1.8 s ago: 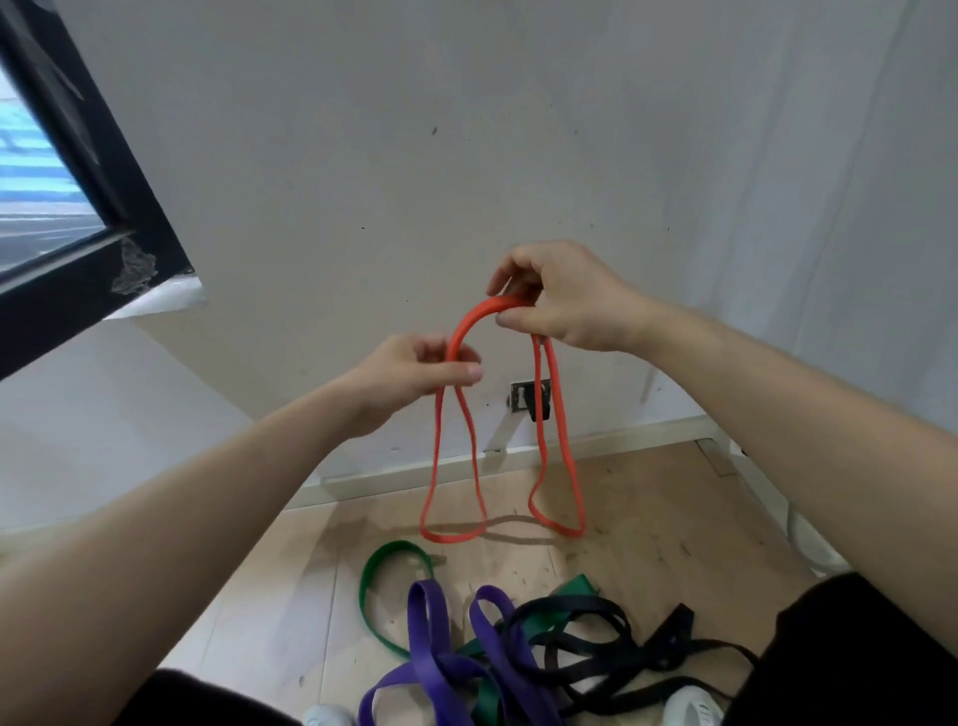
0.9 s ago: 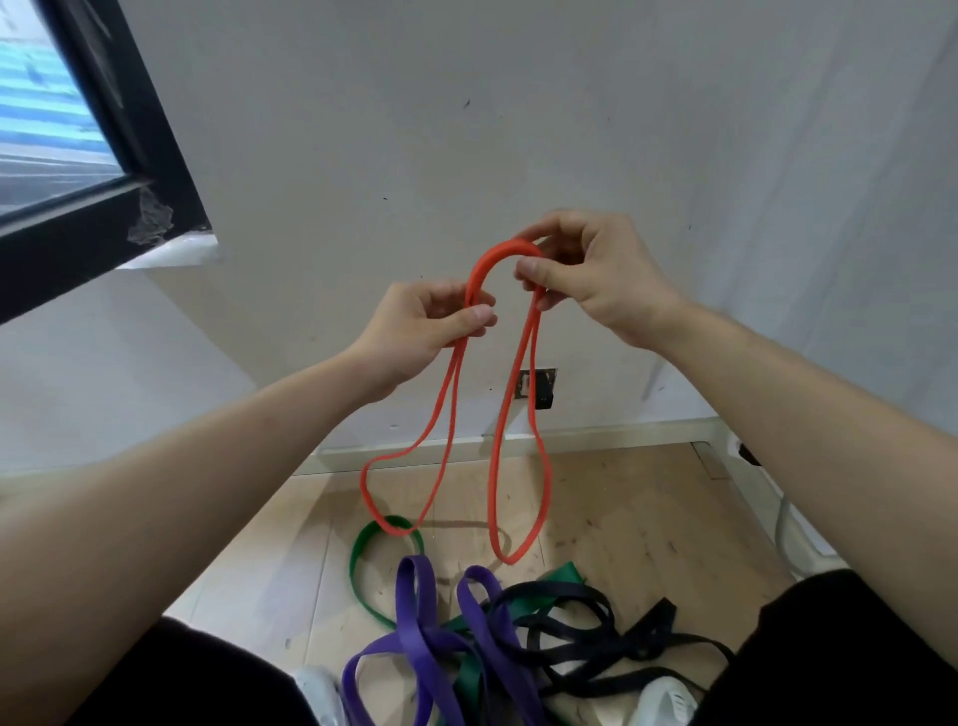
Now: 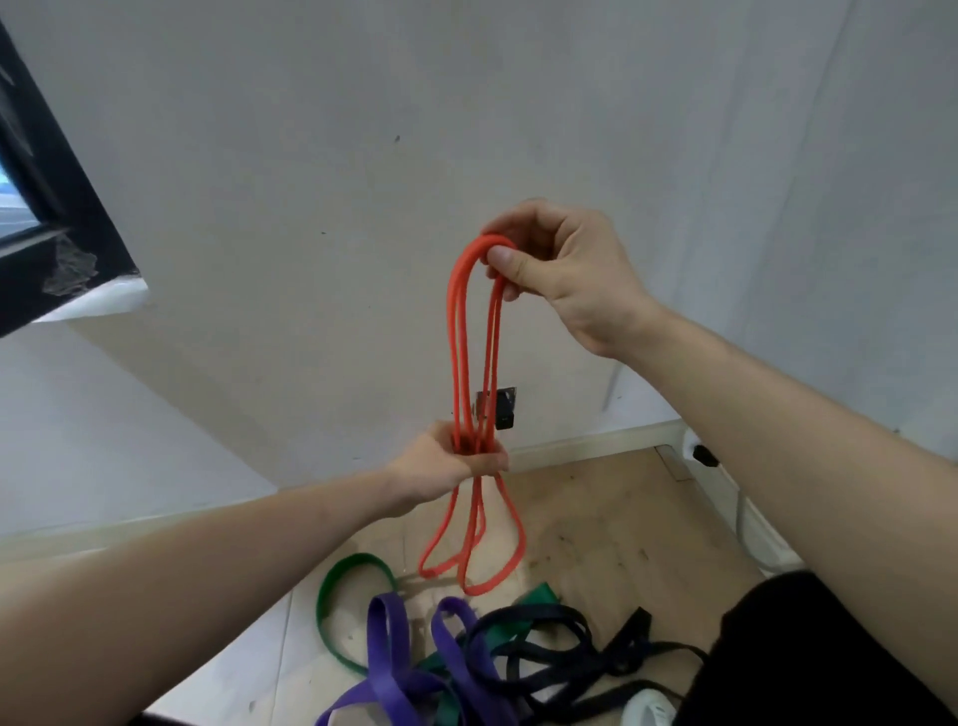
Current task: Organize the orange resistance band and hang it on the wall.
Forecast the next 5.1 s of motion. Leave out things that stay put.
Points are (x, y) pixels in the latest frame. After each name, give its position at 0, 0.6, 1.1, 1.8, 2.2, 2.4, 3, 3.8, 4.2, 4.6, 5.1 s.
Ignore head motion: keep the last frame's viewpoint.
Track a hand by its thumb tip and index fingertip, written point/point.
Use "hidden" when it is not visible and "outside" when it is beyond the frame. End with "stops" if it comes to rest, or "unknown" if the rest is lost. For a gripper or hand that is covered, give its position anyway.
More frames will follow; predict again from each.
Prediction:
orange resistance band: (461, 367) (446, 372) (454, 388) (461, 359) (458, 303) (446, 217) outside outside outside outside (341, 22)
left hand: (507, 461)/(504, 456) (433, 407)/(427, 402) (450, 409)/(450, 399) (437, 395)/(435, 377) (447, 321)/(450, 301) (430, 233)/(423, 206) outside outside outside outside (372, 249)/(381, 240)
right hand: (492, 260)/(486, 237) (601, 354)/(593, 342) (468, 430)/(456, 372) (489, 366)/(480, 356) (466, 351)/(458, 338) (466, 281)/(459, 245) outside outside outside outside (436, 238)/(430, 225)

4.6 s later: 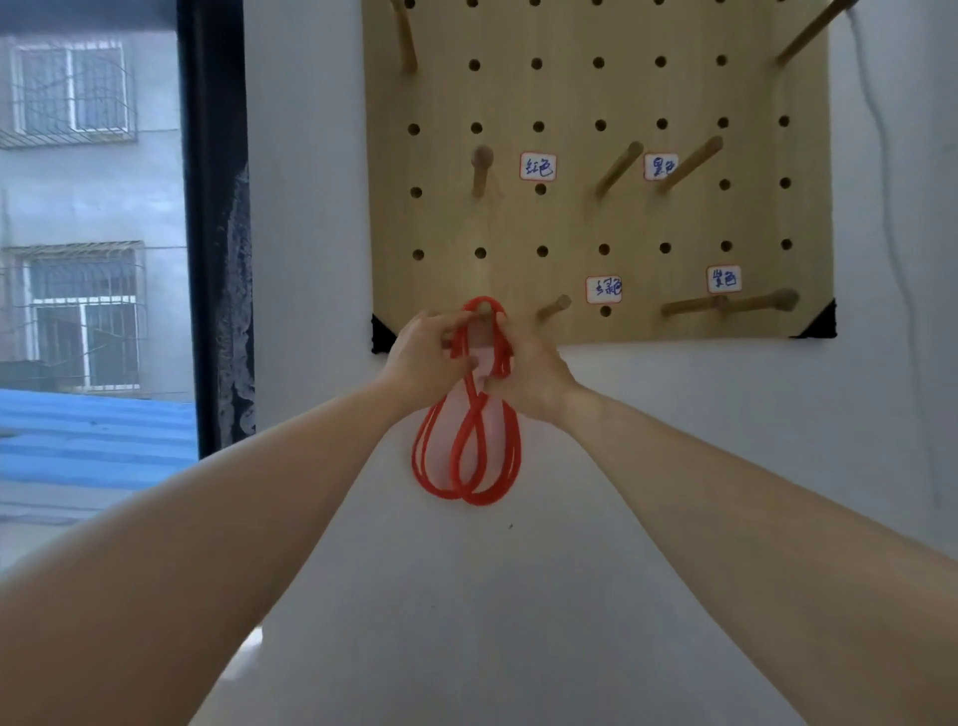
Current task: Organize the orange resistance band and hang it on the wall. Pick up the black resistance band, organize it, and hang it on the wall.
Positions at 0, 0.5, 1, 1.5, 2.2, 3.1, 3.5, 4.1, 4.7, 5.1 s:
orange resistance band: (482, 304) (515, 653) stops
left hand: (472, 357)/(480, 319) (491, 689)/(500, 675) outside outside outside outside outside outside outside outside
right hand: (480, 378)/(494, 313) (557, 681)/(550, 659) outside outside outside outside outside outside outside outside

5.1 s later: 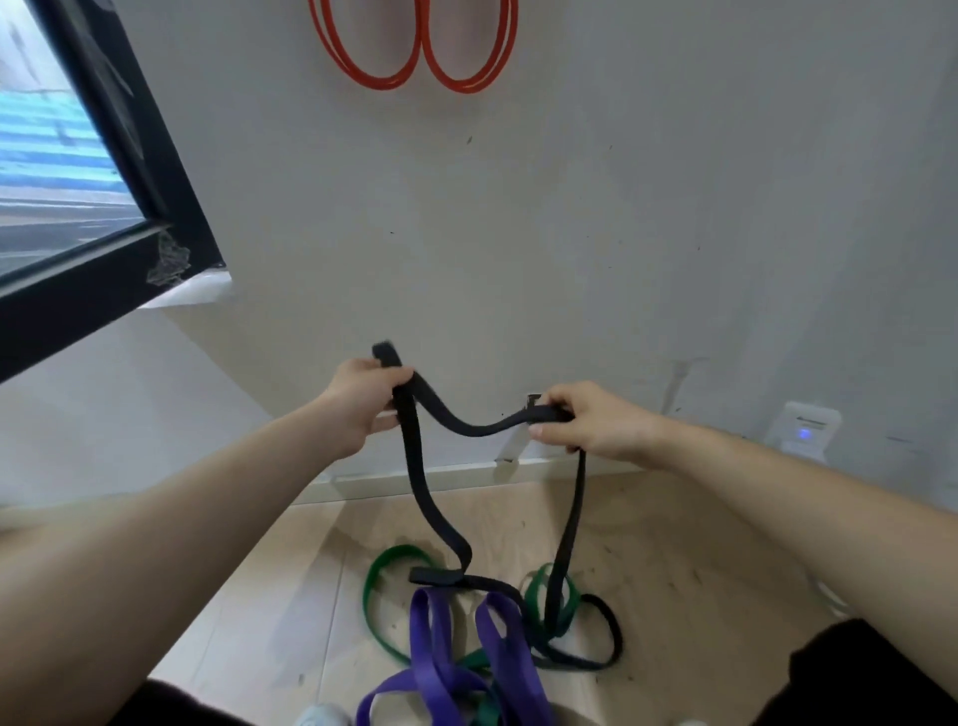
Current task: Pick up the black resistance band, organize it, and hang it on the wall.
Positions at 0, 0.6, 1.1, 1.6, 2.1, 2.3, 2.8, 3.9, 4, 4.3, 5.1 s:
black resistance band: (486, 430) (562, 456) (527, 431) (476, 457) (472, 458) (488, 479) (503, 383) (486, 405) (496, 358) (519, 348) (504, 330)
left hand: (409, 373)/(410, 378) (531, 438)/(537, 410) (546, 438)/(549, 433) (490, 381)/(495, 369) (500, 395)/(506, 375) (510, 419)/(508, 390) (520, 412)/(522, 398) (508, 370)/(513, 347) (516, 384)/(516, 365) (528, 419)/(518, 408) (505, 351)/(505, 328)
right hand: (527, 427)/(537, 431) (542, 357)/(541, 360) (578, 298)/(568, 283) (610, 401)/(600, 377) (512, 392)/(511, 386) (521, 377)/(520, 377) (643, 257)/(633, 266) (520, 341)/(516, 329) (526, 336)/(522, 326) (577, 285)/(573, 277) (542, 417)/(535, 403)

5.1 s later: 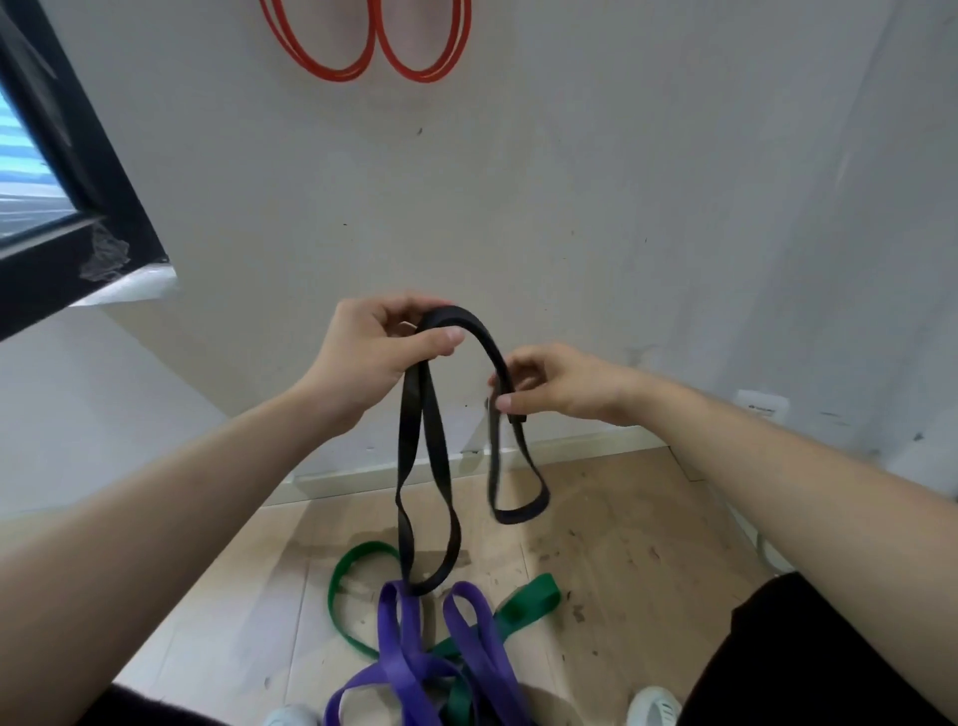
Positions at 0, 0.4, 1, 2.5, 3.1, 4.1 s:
black resistance band: (457, 317) (446, 304) (503, 279) (506, 287) (507, 353) (497, 365)
left hand: (456, 338)/(456, 314) (451, 324)/(450, 299) (469, 380)/(457, 367) (472, 385)/(472, 363) (456, 342)/(466, 349) (463, 407)/(492, 400)
right hand: (496, 402)/(490, 389) (462, 325)/(457, 310) (577, 235)/(567, 230) (535, 276)/(542, 273) (520, 402)/(512, 382) (515, 368)/(493, 358)

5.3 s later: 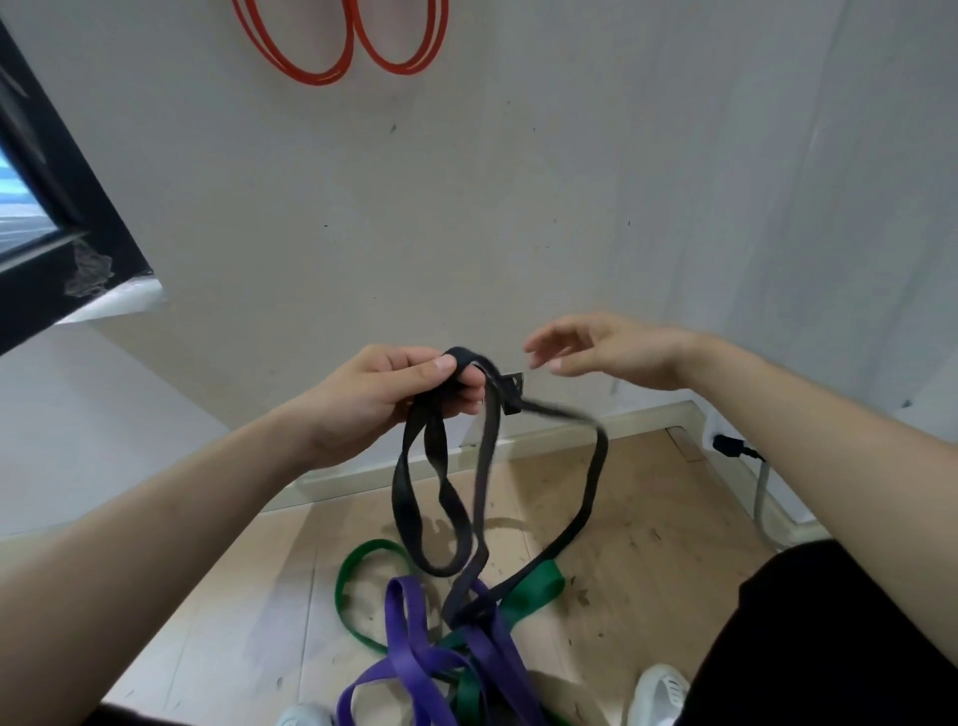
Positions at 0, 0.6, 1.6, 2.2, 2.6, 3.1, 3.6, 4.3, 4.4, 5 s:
black resistance band: (491, 412) (489, 420) (462, 428) (522, 411) (527, 393) (560, 398) (489, 449) (547, 425) (554, 424) (503, 432)
left hand: (447, 365)/(478, 383) (457, 362)/(473, 385) (449, 352)/(476, 383) (444, 345)/(453, 376) (441, 353)/(452, 388) (425, 344)/(461, 377) (442, 339)/(476, 374) (428, 355)/(472, 370) (427, 350)/(473, 363) (399, 324)/(447, 335)
right hand: (554, 368)/(530, 355) (485, 345)/(470, 333) (483, 393)/(457, 345) (469, 368)/(452, 348) (491, 327)/(481, 318) (576, 252)/(567, 266) (498, 367)/(470, 314) (525, 284)/(520, 280) (532, 274)/(526, 271) (475, 354)/(467, 358)

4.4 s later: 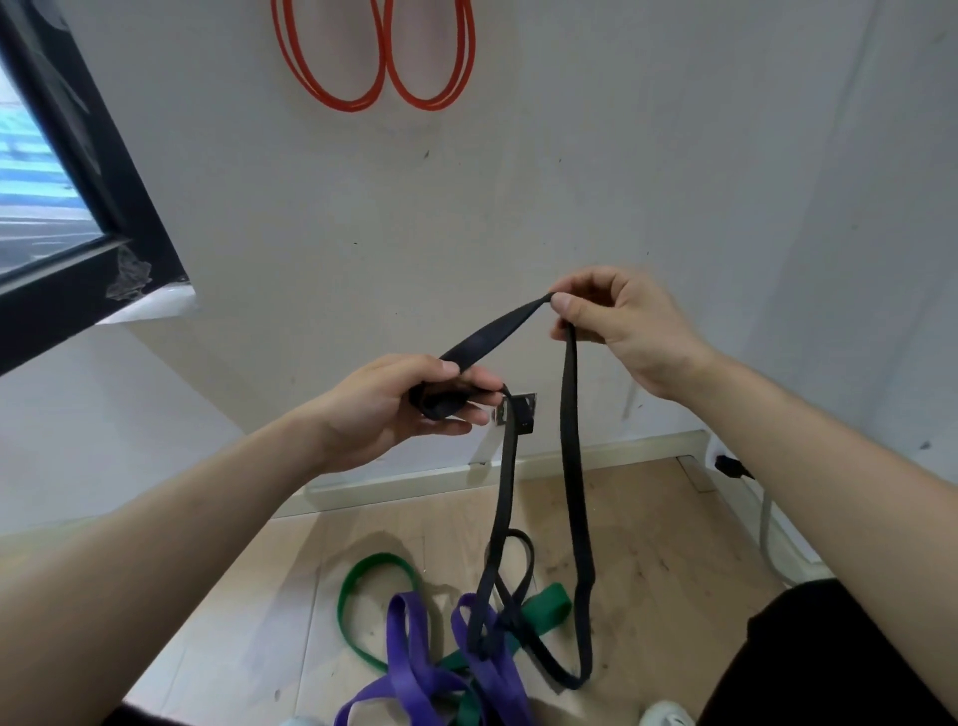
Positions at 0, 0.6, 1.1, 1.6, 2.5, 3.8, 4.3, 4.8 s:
black resistance band: (572, 449) (522, 454) (546, 448) (548, 442) (530, 490) (519, 474) (514, 448) (498, 455)
left hand: (452, 370)/(496, 385) (425, 343)/(471, 356) (427, 358)/(428, 361) (433, 361)/(439, 325) (470, 384)/(478, 377) (454, 407)/(458, 388) (363, 379)/(364, 365) (465, 420)/(472, 392)
right hand: (556, 301)/(550, 298) (498, 376)/(489, 379) (521, 353)/(518, 365) (511, 369)/(508, 376) (486, 425)/(497, 420) (473, 419)/(465, 397) (496, 416)/(473, 390) (469, 406)/(460, 372)

